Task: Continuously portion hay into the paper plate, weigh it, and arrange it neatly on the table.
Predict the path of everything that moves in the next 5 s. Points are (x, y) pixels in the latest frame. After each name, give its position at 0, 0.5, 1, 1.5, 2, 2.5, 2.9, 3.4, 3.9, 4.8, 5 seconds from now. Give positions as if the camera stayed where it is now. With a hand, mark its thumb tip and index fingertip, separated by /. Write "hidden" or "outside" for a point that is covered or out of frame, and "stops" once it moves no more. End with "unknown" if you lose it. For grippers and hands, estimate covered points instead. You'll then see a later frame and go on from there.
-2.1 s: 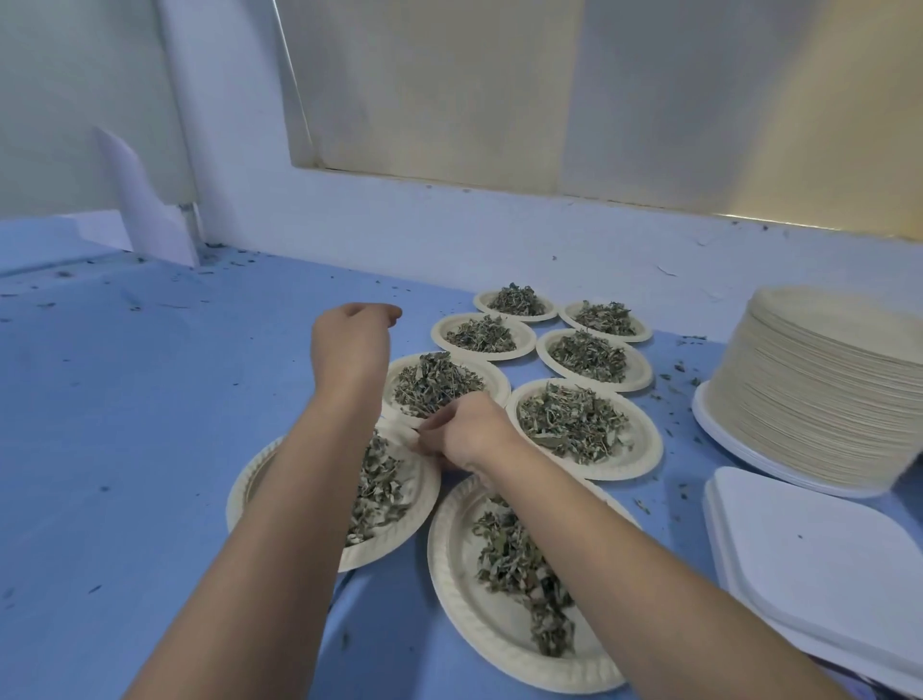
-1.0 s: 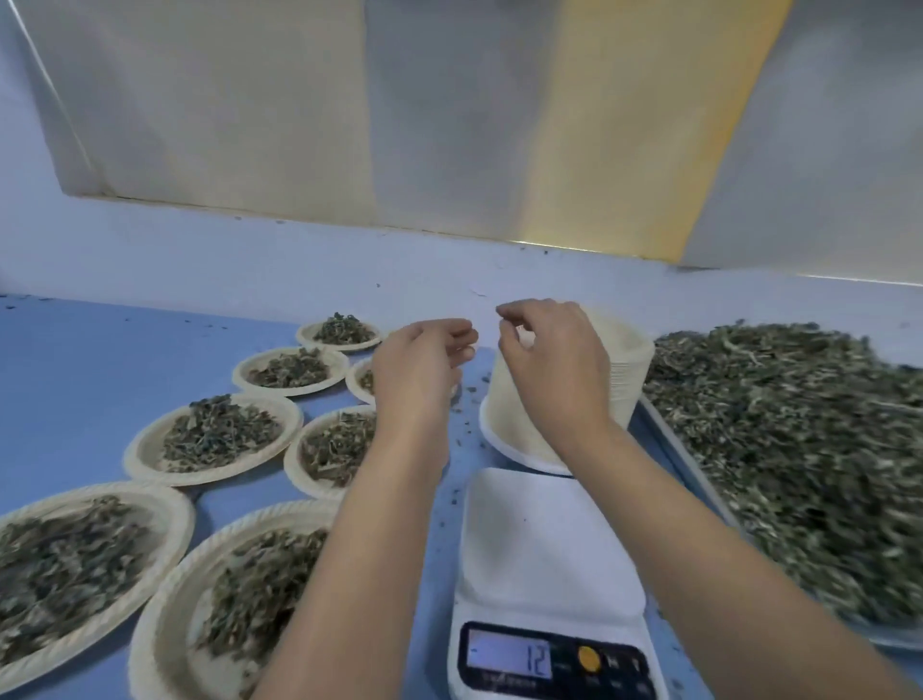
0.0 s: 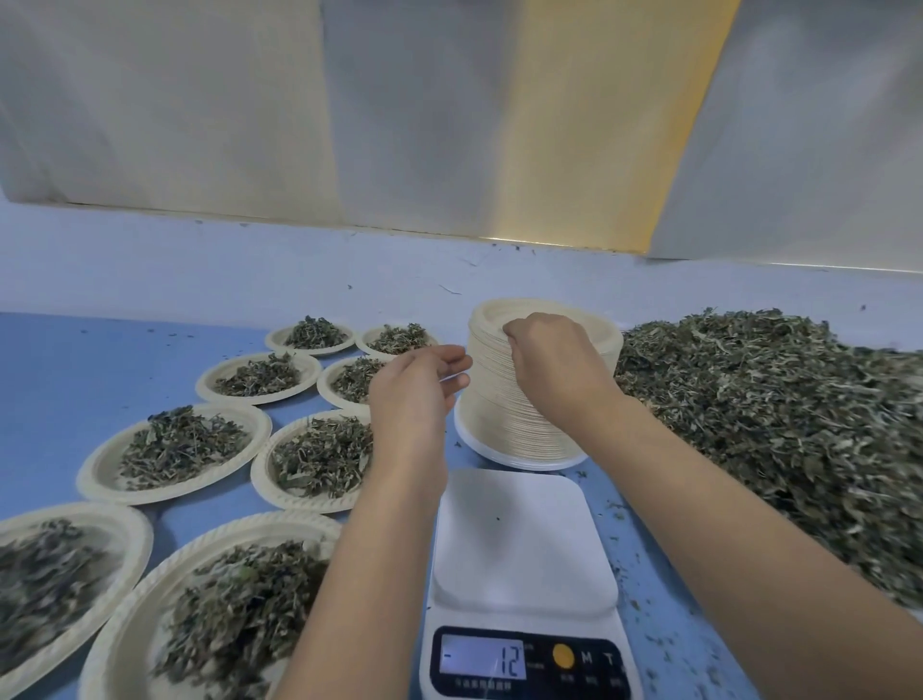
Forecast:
beige paper plate: (545, 318) (550, 299) (478, 299) (514, 385) (510, 496) (523, 518) (520, 526) (533, 526) stops
left hand: (436, 366)/(462, 350) (444, 371)/(466, 352) (419, 327)/(435, 375) (430, 371)/(432, 355) (432, 472)/(417, 479) (441, 486)/(422, 495) (443, 457)/(422, 487) (519, 394)/(531, 416) (704, 415)/(727, 439) (694, 389)/(720, 412) (698, 393)/(723, 417)
right hand: (529, 340)/(521, 355) (550, 326)/(521, 305) (453, 369)/(442, 362) (595, 362)/(601, 344) (587, 484)/(588, 477) (596, 499)/(596, 495) (583, 478)/(593, 496) (632, 433)/(635, 454) (779, 547)/(814, 606) (731, 531)/(734, 564) (715, 483)/(682, 489)

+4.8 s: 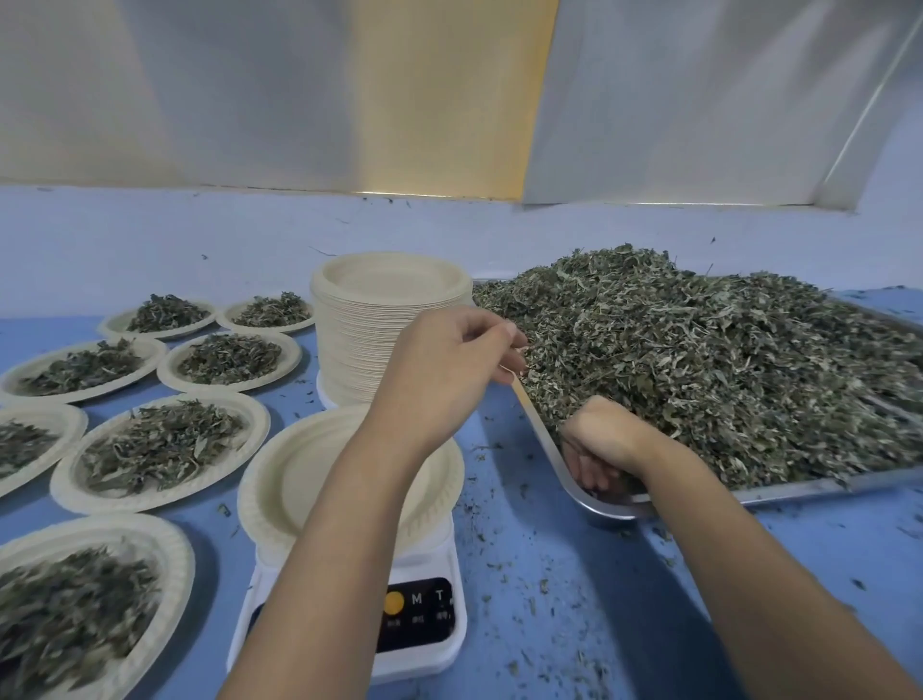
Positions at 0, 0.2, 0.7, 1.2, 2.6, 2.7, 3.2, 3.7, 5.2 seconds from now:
portion of dried hay: hidden hidden hidden hidden (582, 366) (575, 342) (310, 387) (307, 413) (325, 482)
left hand: (507, 322)/(530, 342) (512, 325)/(534, 346) (512, 329)/(536, 353) (501, 331)/(528, 354) (478, 349)/(505, 365) (446, 345)/(471, 351) (300, 340)/(342, 352) (314, 324)/(352, 355) (233, 341)/(247, 344)
right hand: (578, 453)/(576, 483) (567, 412)/(540, 422) (528, 399)/(519, 377) (532, 402)/(532, 394) (598, 322)/(564, 334) (582, 296)/(555, 311) (329, 316)/(316, 334) (299, 389)/(307, 374) (357, 364)/(338, 370)

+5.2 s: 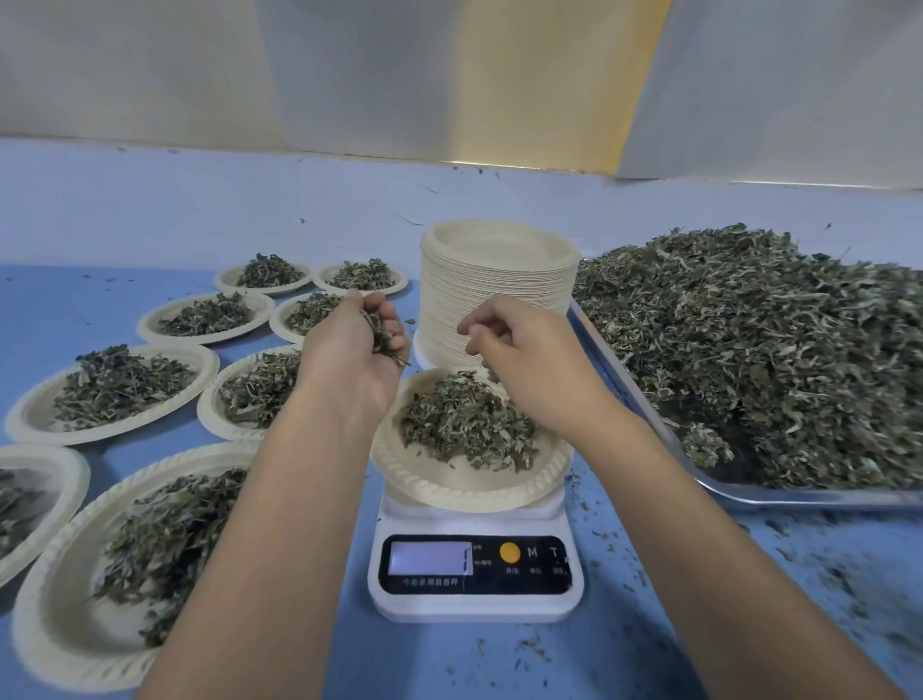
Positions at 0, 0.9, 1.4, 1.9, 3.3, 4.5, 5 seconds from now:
small clump of dried hay: (381, 333) (421, 322) (387, 327) (411, 345) (409, 344) (453, 346) (428, 339)
left hand: (359, 295)/(378, 297) (419, 290)/(439, 297) (394, 300)/(405, 296) (390, 313)/(418, 314) (378, 289)/(428, 294) (453, 319)/(486, 310) (422, 303)/(448, 301)
right hand: (475, 325)/(457, 329) (456, 326)/(439, 315) (432, 388)/(441, 372) (463, 321)/(467, 304) (437, 404)/(450, 387) (460, 318)/(456, 310) (481, 286)/(465, 285)

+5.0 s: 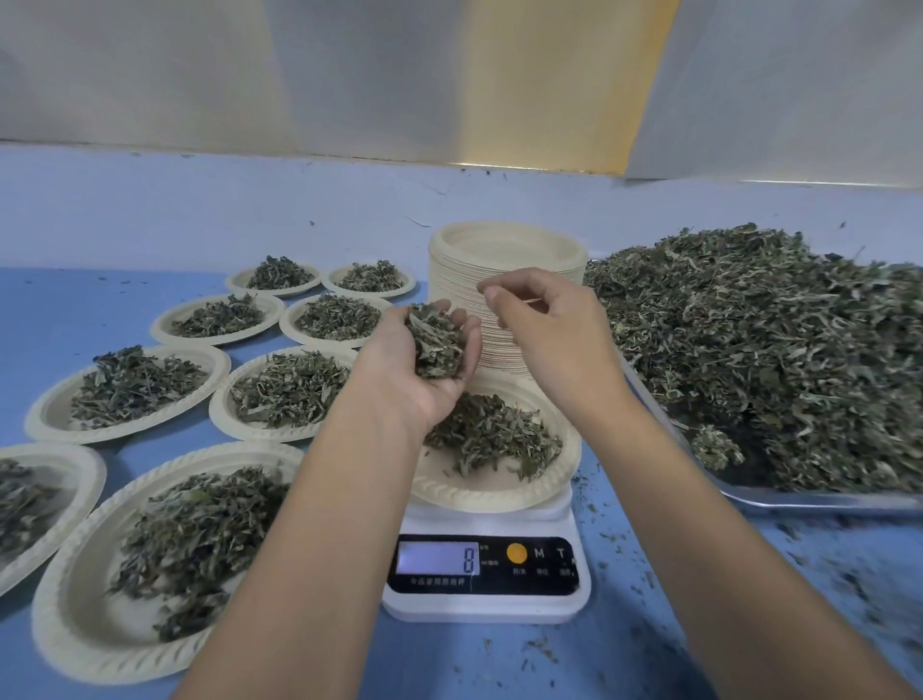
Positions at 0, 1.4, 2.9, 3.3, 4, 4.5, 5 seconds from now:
beige paper plate: (482, 442) (482, 442) (482, 442) (482, 442) (481, 439) (420, 400) (265, 309)
portion of dried hay: (489, 433) (489, 433) (489, 433) (489, 433) (483, 426) (420, 388) (253, 301)
left hand: (430, 305)/(456, 302) (442, 297)/(470, 312) (610, 308)/(636, 310) (489, 309)/(497, 312) (412, 365)/(424, 356) (354, 353)/(368, 330) (180, 289)/(178, 269)
right hand: (488, 287)/(473, 287) (484, 317)/(462, 326) (611, 291)/(582, 283) (545, 311)/(517, 312) (542, 358)/(518, 349) (494, 339)/(473, 318) (329, 318)/(329, 320)

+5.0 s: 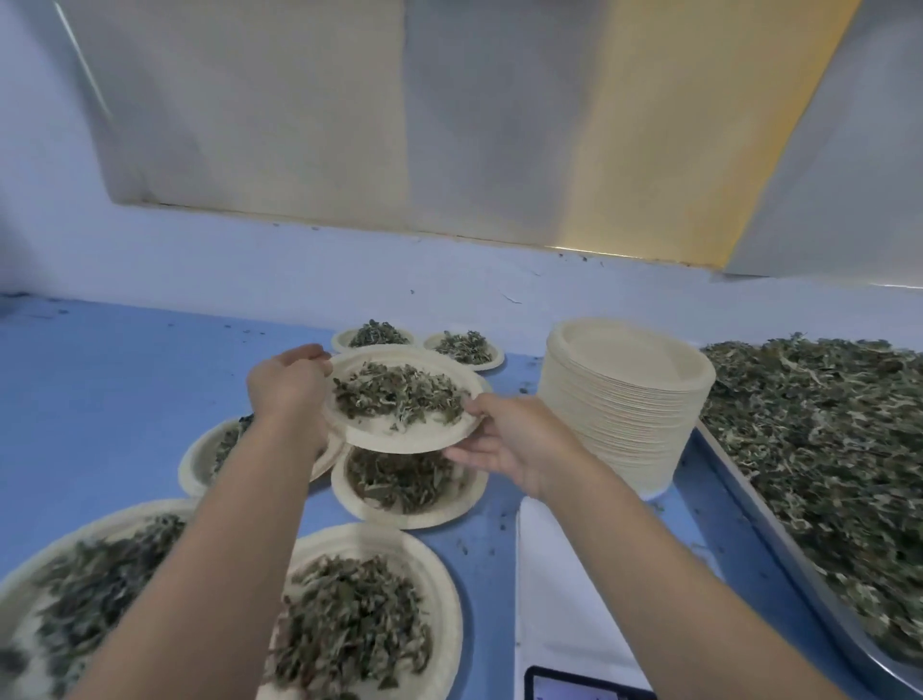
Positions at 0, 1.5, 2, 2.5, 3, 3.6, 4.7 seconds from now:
beige paper plate: (404, 398) (271, 343) (284, 335) stops
beige paper plate: (630, 355) (630, 355) (630, 355) (630, 355) (630, 355) (624, 345) (600, 364)
portion of dried hay: (399, 394) (269, 341) (282, 333) (289, 330) stops
left hand: (326, 367)/(327, 349) (234, 353)/(233, 357) (252, 343)/(257, 349) (275, 326)/(291, 334) (364, 337)/(383, 329) (485, 358)/(515, 340) (517, 378)/(528, 386)
right hand: (457, 410)/(452, 409) (351, 333)/(343, 329) (354, 345)/(341, 336) (356, 345)/(340, 334) (390, 350)/(369, 339) (605, 350)/(594, 349) (582, 427)/(582, 387)

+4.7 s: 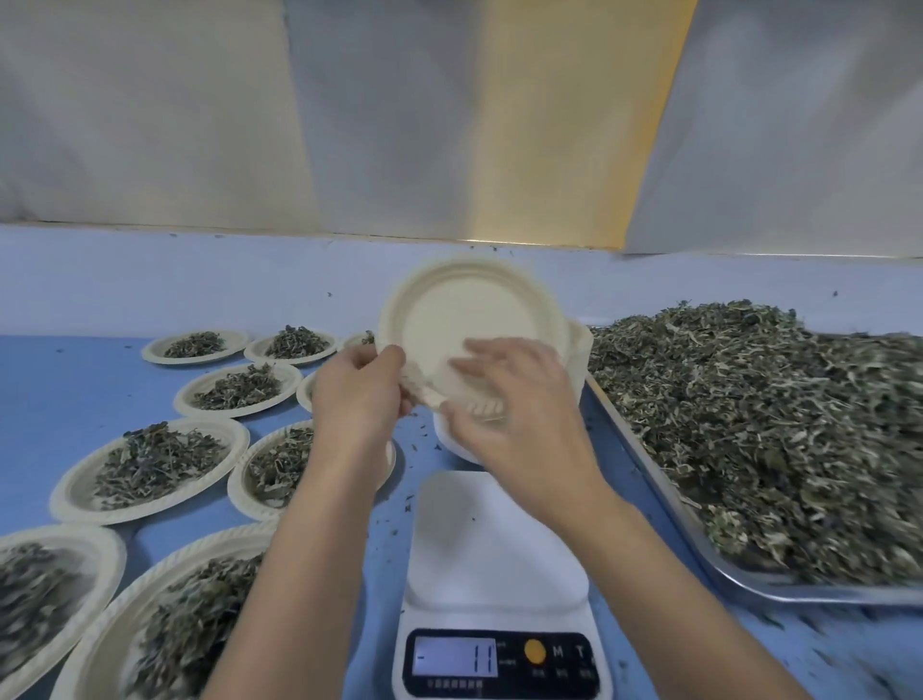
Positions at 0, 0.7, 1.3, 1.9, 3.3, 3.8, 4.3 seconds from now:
beige paper plate: (473, 336) (490, 490) (486, 523) (514, 532) stops
left hand: (395, 358)/(406, 364) (407, 455)/(402, 467) (406, 462)/(392, 501) (563, 416)/(583, 439) (649, 408)/(680, 438) (647, 420)/(679, 445) (643, 422)/(665, 428)
right hand: (454, 396)/(453, 358) (565, 425)/(594, 460) (562, 454)/(597, 487) (682, 427)/(670, 398) (674, 422)/(673, 407) (654, 437)/(661, 432) (682, 419)/(685, 421)

